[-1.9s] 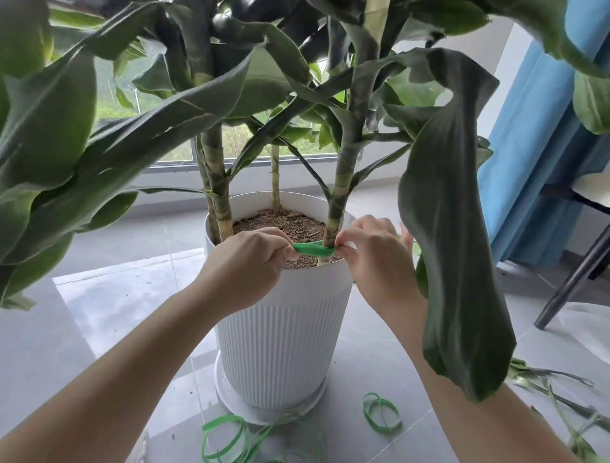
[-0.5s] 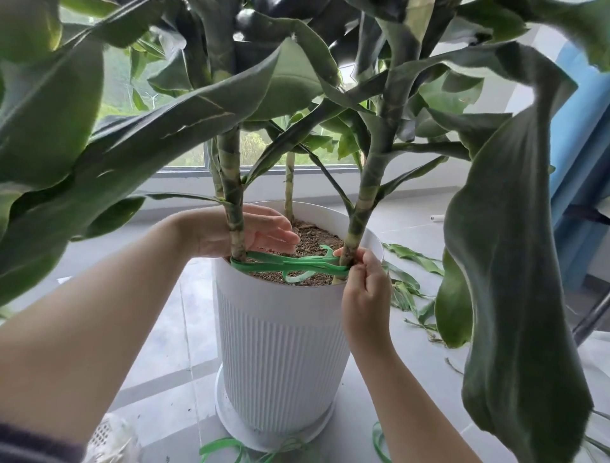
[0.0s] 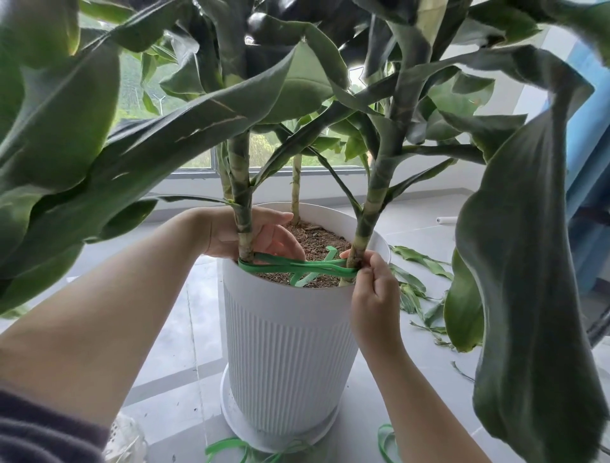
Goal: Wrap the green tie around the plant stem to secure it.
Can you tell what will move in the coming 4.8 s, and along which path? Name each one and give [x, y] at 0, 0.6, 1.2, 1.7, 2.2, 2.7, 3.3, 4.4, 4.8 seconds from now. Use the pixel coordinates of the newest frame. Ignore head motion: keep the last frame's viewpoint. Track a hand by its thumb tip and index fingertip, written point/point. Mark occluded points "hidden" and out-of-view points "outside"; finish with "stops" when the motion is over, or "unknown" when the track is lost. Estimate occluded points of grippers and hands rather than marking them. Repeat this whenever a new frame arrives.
left hand: [298, 227]/[301, 262] [296, 220]/[305, 245] [282, 238]/[290, 228] [287, 253]/[294, 254] [287, 239]/[290, 240] [235, 238]/[241, 242] [220, 263]/[218, 269] [274, 267]/[268, 281] [277, 267]/[271, 281]

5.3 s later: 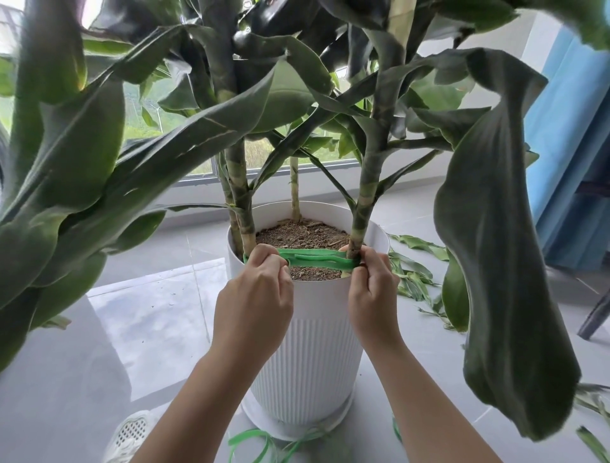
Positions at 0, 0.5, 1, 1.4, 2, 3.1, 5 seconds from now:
green plant tie: [313, 258] [313, 258] [308, 258] [292, 259] [292, 259] [284, 260] hidden
left hand: [284, 263]/[282, 278] [297, 263]/[295, 275] [282, 280]/[279, 279] [255, 283]/[246, 260] [256, 279]/[245, 263] [256, 277]/[241, 267] unknown
right hand: [362, 262]/[343, 251] [361, 262]/[341, 251] [354, 269]/[351, 244] [313, 288]/[339, 244] [319, 273]/[314, 260] [309, 266]/[314, 274] unknown

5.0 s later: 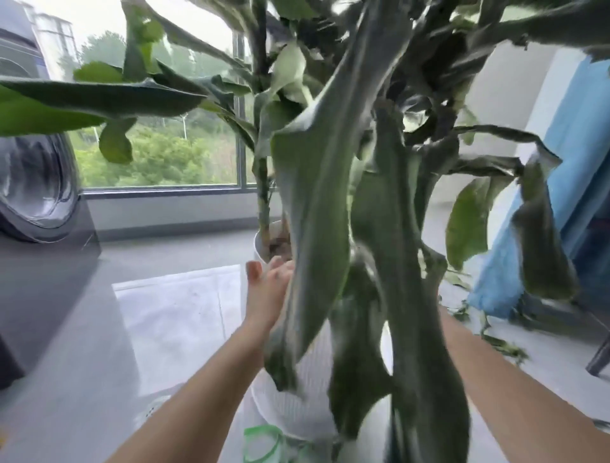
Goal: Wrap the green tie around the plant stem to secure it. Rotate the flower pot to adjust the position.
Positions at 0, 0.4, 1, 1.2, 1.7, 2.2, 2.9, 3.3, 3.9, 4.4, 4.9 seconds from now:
green plant tie: [408, 430] [408, 430] [408, 430] [408, 430] [408, 430] [396, 421] [388, 415] [394, 303] [358, 240] [343, 249] [344, 236]

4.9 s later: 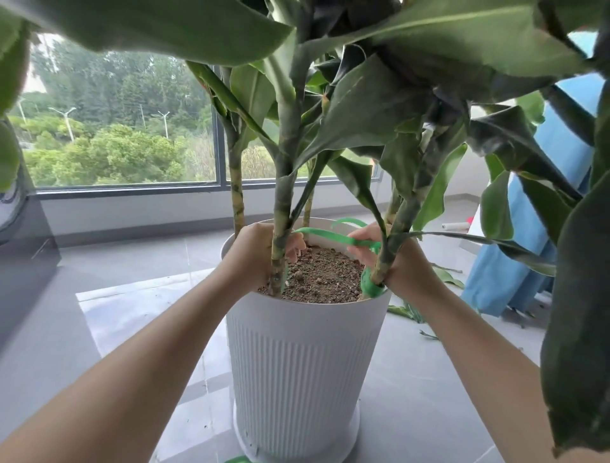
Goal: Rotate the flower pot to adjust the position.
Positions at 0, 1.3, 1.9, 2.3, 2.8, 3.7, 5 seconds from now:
green plant tie: [370, 284] [370, 284] [370, 284] [370, 284] [370, 284] [370, 284] [373, 262]
green plant tie: [334, 236] [335, 274] [341, 275] [338, 275] [335, 274] [336, 273] [329, 280]
left hand: [306, 232]/[302, 252] [276, 288]/[300, 303] [319, 295]/[315, 300] [317, 289]/[313, 294] [320, 291]/[318, 293] [327, 286]/[321, 293] [267, 303]/[246, 299]
right hand: [350, 249]/[347, 240] [404, 295]/[372, 299] [363, 292]/[355, 290] [347, 286]/[340, 283] [344, 287]/[338, 285] [339, 292]/[335, 293] [281, 327]/[301, 310]

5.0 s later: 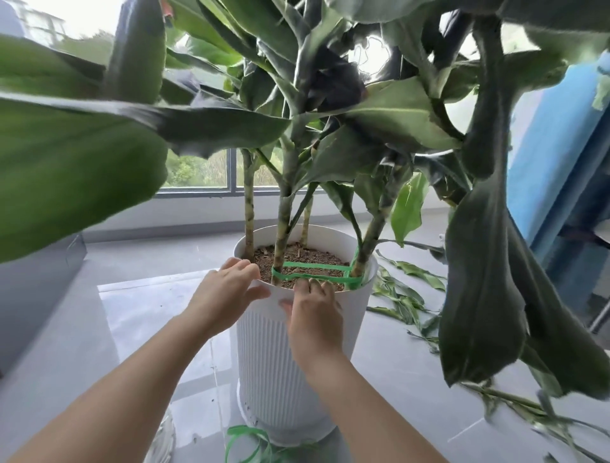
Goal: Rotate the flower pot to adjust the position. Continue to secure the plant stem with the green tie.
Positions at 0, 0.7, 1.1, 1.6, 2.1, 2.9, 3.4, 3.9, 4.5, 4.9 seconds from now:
white ribbed flower pot with plant: [297, 323] [299, 327] [298, 326] [299, 330] [300, 331] [307, 332] stops
green plant tie: [355, 263] [360, 256] [359, 255] [361, 256] [366, 259] [352, 242] stops
green plant tie: [317, 274] [328, 273] [328, 274] [349, 277] [352, 280] [370, 278] stops
long tangled green plant tie: [255, 444] [255, 444] [255, 444] [255, 444] [255, 444] [255, 444] [255, 444] [255, 444] outside outside
left hand: [269, 291]/[253, 288] [277, 297]/[268, 292] unknown
right hand: [280, 310]/[295, 298] [302, 303]/[311, 293] [304, 300]/[313, 287] [333, 312]/[348, 302] [329, 308]/[351, 299] [358, 305]/[372, 286] [340, 351]/[363, 316] outside [288, 453]/[291, 457] [309, 420]/[311, 425]

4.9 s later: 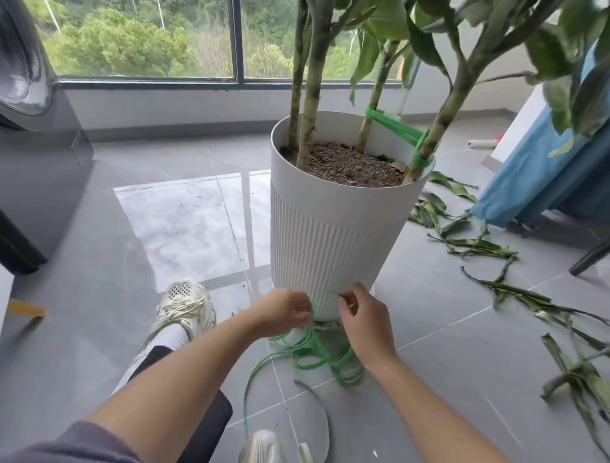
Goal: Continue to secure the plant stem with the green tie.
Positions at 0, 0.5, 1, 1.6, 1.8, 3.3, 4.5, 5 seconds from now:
long tangled green plant tie: [310, 348] [306, 319] [306, 306] [306, 319] [311, 325] [333, 283] [324, 121] [259, 86]
left hand: [311, 313]/[307, 315] [285, 251]/[290, 275] [311, 274]/[309, 272] [296, 256]/[290, 279] [322, 303]/[310, 307] [318, 256]/[319, 248] [305, 183]/[298, 185] [266, 113]/[266, 110]
right hand: [342, 299]/[344, 303] [363, 290]/[356, 296] [353, 298]/[345, 305] [335, 316]/[340, 327] [338, 310]/[340, 323] [323, 276]/[318, 300] [300, 206]/[313, 232] [448, 137]/[441, 162]

